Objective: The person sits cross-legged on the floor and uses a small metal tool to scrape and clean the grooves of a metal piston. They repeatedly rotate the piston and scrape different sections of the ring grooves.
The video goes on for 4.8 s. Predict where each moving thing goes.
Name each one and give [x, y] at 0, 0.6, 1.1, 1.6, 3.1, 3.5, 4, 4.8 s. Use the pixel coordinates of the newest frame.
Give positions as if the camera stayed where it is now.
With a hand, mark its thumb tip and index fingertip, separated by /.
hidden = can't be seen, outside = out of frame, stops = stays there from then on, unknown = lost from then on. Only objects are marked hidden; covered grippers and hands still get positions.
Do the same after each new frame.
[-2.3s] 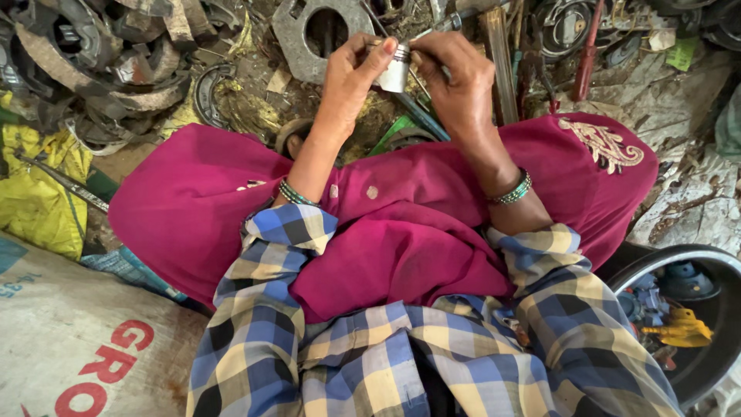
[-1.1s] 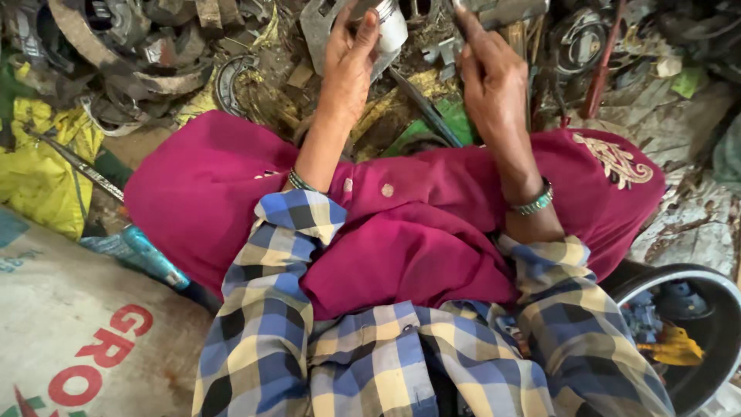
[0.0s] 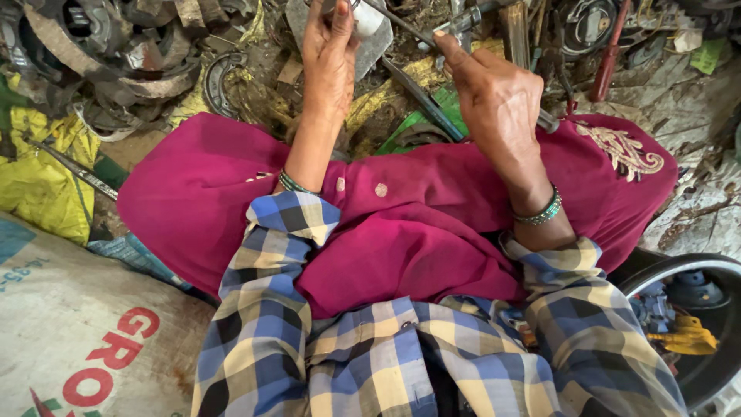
silver metal piston: [364, 15] [419, 53] [365, 17] [359, 20] [425, 33] [443, 29] stops
thin screwdriver with dark handle: [454, 58] [537, 49] [466, 42] [448, 67] hidden hidden hidden hidden
left hand: [342, 17]/outside [397, 36]/[400, 29] [329, 4]/outside [325, 7]/outside [405, 52]/[408, 4] [423, 46]/[419, 13] [409, 40]/[404, 30] [387, 18]/outside
right hand: [451, 59]/[440, 30] [509, 1]/[512, 1] [472, 50]/[461, 26] [445, 69]/[440, 61] [423, 73]/[438, 4] [422, 66]/[456, 8] [423, 67]/[456, 6] [422, 62]/[456, 1]

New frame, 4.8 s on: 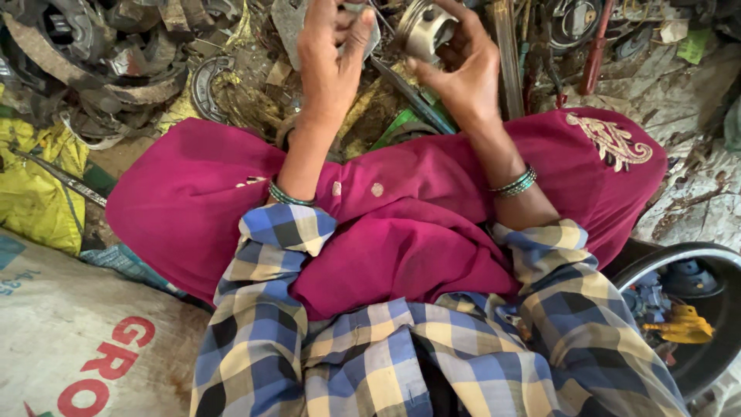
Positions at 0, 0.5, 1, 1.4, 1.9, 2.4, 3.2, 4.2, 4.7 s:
silver metal piston: [425, 30] [422, 28] [378, 22] [375, 17] [340, 14] [331, 17] [336, 18] [333, 19] [326, 16]
thin screwdriver with dark handle: hidden hidden [429, 79] [421, 62] [429, 24] [410, 53] [415, 54] [418, 39] [420, 31]
left hand: [373, 18]/outside [393, 41]/[404, 11] [350, 14]/[369, 3] [348, 8]/outside [307, 0]/outside [309, 7]/outside [322, 4]/outside [334, 22]/[329, 3] [296, 7]/outside
right hand: [410, 61]/outside [411, 64]/[432, 6] [431, 41]/[448, 36] [428, 65]/[435, 69] [433, 35]/[428, 8] [411, 65]/[396, 29] [423, 67]/[401, 28] outside [432, 47]/[405, 7]

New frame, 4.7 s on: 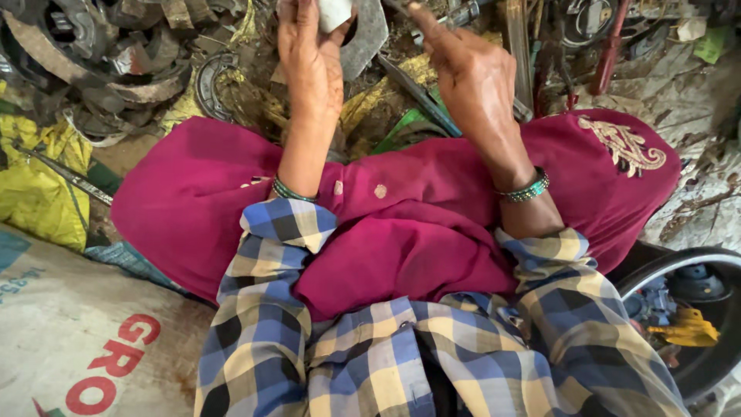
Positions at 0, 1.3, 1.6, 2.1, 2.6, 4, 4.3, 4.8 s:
silver metal piston: [333, 13] [401, 53] [407, 54] [407, 52] [405, 36] [429, 37] [440, 36] [460, 34]
left hand: [303, 3]/outside [401, 43]/[402, 4] [412, 51]/[405, 6] [415, 46]/[398, 0] [431, 72]/[398, 2] [445, 70]/[431, 18] [453, 79]/[443, 10] [455, 68]/[455, 11]
right hand: [442, 48]/[416, 6] [424, 32]/[428, 32] [433, 28]/[432, 27] [435, 22]/[434, 21] [439, 25]/[428, 25] [465, 35]/[457, 24] [473, 21]/[464, 12] [488, 16]/[482, 5]

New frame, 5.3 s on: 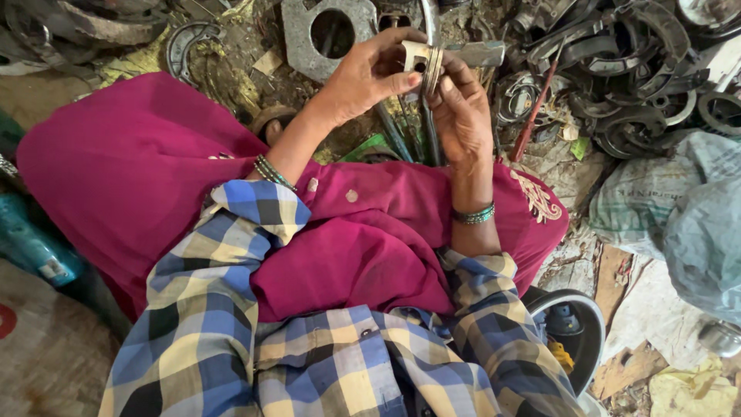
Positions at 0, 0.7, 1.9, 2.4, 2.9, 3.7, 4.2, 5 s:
silver metal piston: [421, 66] [427, 82] [383, 42] outside outside [411, 59] [416, 60] [408, 63]
left hand: [419, 81]/[425, 37] [426, 107]/[429, 59] [375, 11]/[388, 38] outside outside [413, 85]/[412, 34] [418, 87]/[417, 30] [406, 59]/[404, 37]
right hand: [447, 81]/[445, 59] [443, 85]/[447, 69] [407, 123]/[392, 106] [400, 37]/[395, 32] outside [436, 78]/[430, 44] [425, 88]/[433, 46] [418, 96]/[436, 37]

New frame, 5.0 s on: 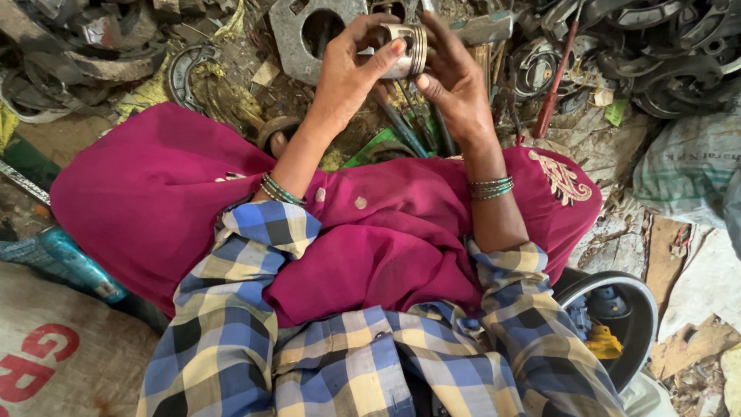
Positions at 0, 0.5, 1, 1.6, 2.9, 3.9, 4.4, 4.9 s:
silver metal piston: [402, 51] [423, 41] [414, 54] [403, 57] [401, 65] [401, 74] [403, 72] [407, 61]
left hand: [397, 48]/[396, 23] [421, 87]/[399, 2] [421, 90]/[413, 9] [416, 76]/[408, 30] [418, 83]/[403, 36] [403, 82]/[397, 56] [395, 83]/[398, 51] [393, 73]/[384, 57]
right hand: [416, 84]/[430, 17] [469, 41]/[435, 37] [457, 46]/[414, 64] [437, 58]/[413, 58] [428, 59]/[412, 63] [413, 62]/[409, 83] [417, 61]/[408, 78] [407, 68]/[417, 50]

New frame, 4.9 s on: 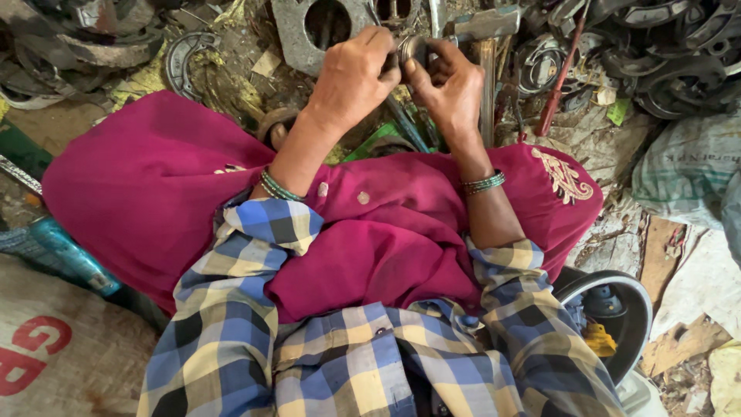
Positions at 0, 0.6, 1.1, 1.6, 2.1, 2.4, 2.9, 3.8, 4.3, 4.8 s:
silver metal piston: [411, 54] [410, 54] [433, 57] [425, 51] [419, 49] [413, 55] [410, 45] [432, 32] [417, 31] [408, 25]
left hand: [397, 66]/[389, 49] [379, 53]/[382, 29] [386, 38]/[385, 24] [395, 45]/[413, 3] [400, 43]/[406, 17] [391, 36]/[387, 36] [383, 23]/[374, 29] [369, 8]/[360, 4] unknown
right hand: [411, 61]/[421, 43] [422, 76]/[441, 24] [470, 66]/[437, 39] [465, 43]/[429, 52] [450, 37]/[409, 53] [452, 46]/[397, 62] [447, 45]/[408, 40] [457, 30]/[439, 28] [448, 31]/[419, 29] [432, 50]/[414, 22]

